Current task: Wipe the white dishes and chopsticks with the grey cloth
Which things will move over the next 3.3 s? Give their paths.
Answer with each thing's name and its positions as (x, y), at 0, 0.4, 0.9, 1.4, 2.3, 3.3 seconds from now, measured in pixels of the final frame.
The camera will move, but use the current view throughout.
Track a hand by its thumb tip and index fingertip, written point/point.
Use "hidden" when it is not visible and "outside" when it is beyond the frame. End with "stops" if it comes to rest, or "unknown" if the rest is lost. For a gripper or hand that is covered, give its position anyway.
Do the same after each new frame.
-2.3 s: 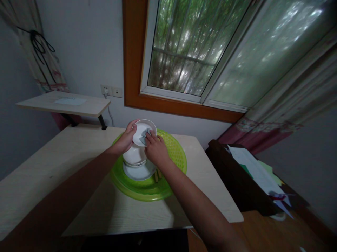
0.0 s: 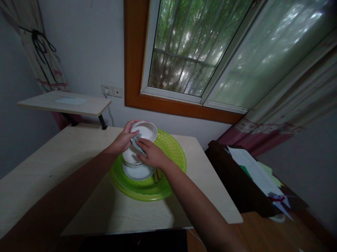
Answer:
grey cloth: (137, 143) (147, 135) (137, 143) (147, 135) (148, 132) (146, 132)
right hand: (139, 155)/(136, 142) (148, 146)/(144, 138) (139, 155)/(136, 142) (149, 145)/(145, 138) (146, 145)/(145, 134) (144, 147)/(142, 133)

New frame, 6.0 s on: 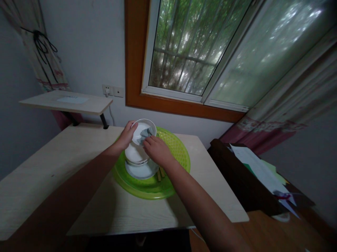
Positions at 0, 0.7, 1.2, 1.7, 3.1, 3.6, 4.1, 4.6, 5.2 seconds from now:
grey cloth: (145, 135) (145, 130) (144, 135) (144, 131) (141, 138) (144, 136) (146, 135) (140, 141) (144, 137)
right hand: (145, 148)/(144, 145) (146, 147)/(144, 139) (138, 156)/(135, 141) (146, 148)/(145, 140) (139, 154)/(134, 143) (143, 152)/(140, 143) (150, 143)/(147, 135) (140, 153)/(136, 142) (142, 151)/(142, 141)

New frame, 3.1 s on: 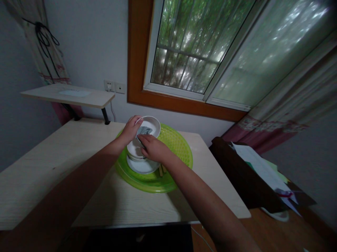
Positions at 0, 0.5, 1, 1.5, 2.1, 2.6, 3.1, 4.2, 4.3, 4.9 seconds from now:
right hand: (143, 148)/(138, 136) (146, 146)/(143, 137) (154, 136)/(150, 129) (144, 147)/(140, 135) (146, 145)/(146, 135) (144, 147)/(139, 135) (148, 144)/(145, 135) (145, 141)/(142, 137) (147, 141)/(145, 138) (152, 138)/(149, 134)

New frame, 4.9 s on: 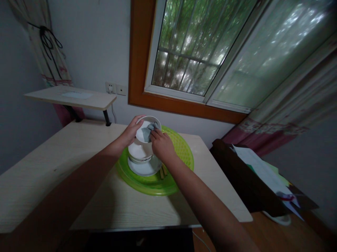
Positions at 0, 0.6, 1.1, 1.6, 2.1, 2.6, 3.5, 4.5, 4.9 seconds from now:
grey cloth: (148, 131) (149, 130) (149, 131) (145, 137) (149, 131) (140, 137) (144, 134) (143, 138) (143, 137)
right hand: (153, 140)/(150, 136) (140, 150)/(141, 135) (147, 145)/(151, 133) (144, 151)/(142, 136) (148, 143)/(151, 131) (147, 144)/(143, 135) (149, 141)/(147, 136) (147, 148)/(143, 138) (148, 149)/(142, 140)

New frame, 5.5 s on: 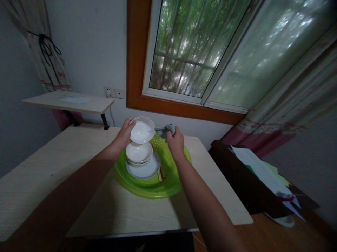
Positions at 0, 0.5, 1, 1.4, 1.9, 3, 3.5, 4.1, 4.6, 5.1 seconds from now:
grey cloth: (166, 131) (167, 131) (155, 136) (141, 139) (140, 141) (143, 139) (144, 142) (144, 142) (144, 141) (146, 143)
left hand: (135, 122)/(135, 120) (137, 123)/(137, 120) (140, 124)/(140, 122) stops
right hand: (170, 131)/(168, 130) (170, 129)/(170, 129) (155, 136)/(156, 132) (141, 149)/(141, 141) (143, 153)/(139, 142) (146, 147)/(140, 140) (146, 147)/(145, 145) (146, 147)/(143, 144) (146, 149)/(142, 144) (148, 147)/(147, 145)

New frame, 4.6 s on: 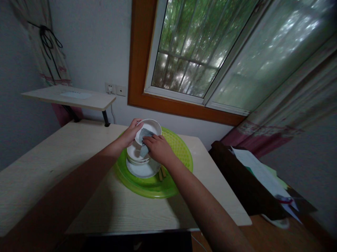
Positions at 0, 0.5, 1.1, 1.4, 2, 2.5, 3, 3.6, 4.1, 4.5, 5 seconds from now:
grey cloth: (146, 140) (148, 142) (146, 140) (149, 138) (142, 148) (147, 148) (151, 145) (142, 149) (145, 146) (152, 140) (153, 140)
right hand: (148, 148)/(144, 142) (150, 146)/(149, 144) (147, 150)/(143, 135) (151, 142)/(151, 132) (145, 154)/(138, 139) (147, 147)/(147, 146) (151, 144)/(151, 144) (145, 154)/(138, 138) (147, 146)/(144, 144) (152, 142)/(152, 143) (153, 142)/(152, 141)

